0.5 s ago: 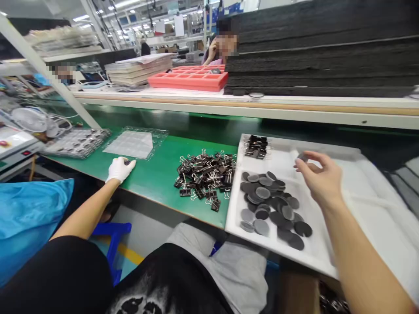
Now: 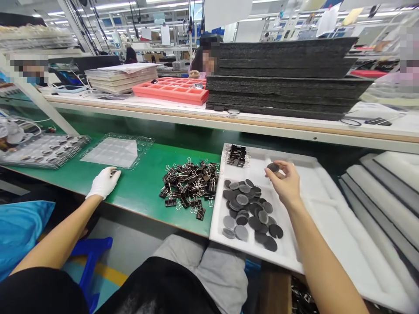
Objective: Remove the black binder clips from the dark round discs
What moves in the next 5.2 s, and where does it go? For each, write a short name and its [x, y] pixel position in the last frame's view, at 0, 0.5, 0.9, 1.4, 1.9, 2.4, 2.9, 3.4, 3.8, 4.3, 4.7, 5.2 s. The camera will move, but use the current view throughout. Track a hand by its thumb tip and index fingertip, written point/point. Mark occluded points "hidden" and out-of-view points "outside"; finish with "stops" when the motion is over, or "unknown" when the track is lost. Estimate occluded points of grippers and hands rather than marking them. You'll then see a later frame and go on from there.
dark round disc: [274, 167] [247, 172] [228, 167] [236, 168] [237, 170] [235, 175] [230, 179] [237, 170] [235, 172] [250, 166] [246, 169] [230, 178]
round black-rimmed lens ring: [113, 172] [164, 164] [231, 154] [236, 161] [237, 164] [239, 161] [232, 158] [235, 157] [234, 159] [244, 157] [240, 160] [224, 164]
black binder clip: hidden hidden hidden hidden hidden [229, 169] [224, 177] [225, 173] [226, 173] [243, 172] [243, 174] [226, 183]
black binder clip: hidden hidden hidden hidden hidden hidden hidden hidden hidden hidden [195, 166] [208, 165]
left hand: [119, 174]/[116, 171] [181, 161]/[183, 157] [225, 158]/[229, 157] [214, 148]/[213, 151] [208, 161]/[200, 161] [223, 165]/[214, 173] [219, 184]/[204, 178] [215, 177]/[204, 172] [217, 178]/[206, 174] [208, 152]/[199, 161] [194, 167]/[190, 165] [209, 159]/[202, 162]
right hand: [264, 170]/[274, 163] [248, 171]/[251, 168] [227, 166]/[232, 161] [236, 168]/[238, 168] [238, 169]/[241, 168] [235, 175]/[234, 172] [228, 182]/[228, 179] [237, 170]/[239, 168] [234, 172]/[236, 170] [247, 165]/[247, 168] [244, 166]/[242, 168] [225, 180]/[226, 178]

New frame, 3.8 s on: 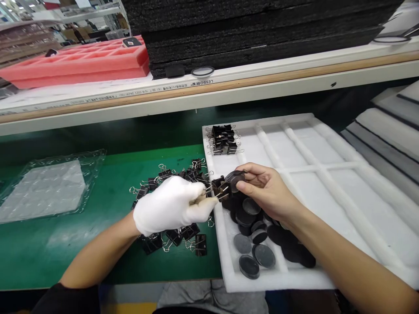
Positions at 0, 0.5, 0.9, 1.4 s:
dark round disc: [234, 181] [257, 166] [250, 168] [229, 195]
round black-rimmed lens ring: [234, 180] [257, 164] [249, 167] [229, 193]
black binder clip: [221, 188] [248, 178] [247, 179] [225, 206]
black binder clip: hidden hidden [171, 179] [187, 179]
left hand: [208, 199]/[187, 203] [180, 160]/[170, 177] [168, 182]/[163, 177] [186, 170]/[177, 175]
right hand: [233, 184]/[233, 175] [253, 167]/[249, 167] [246, 166]/[241, 167] [222, 201]/[222, 195]

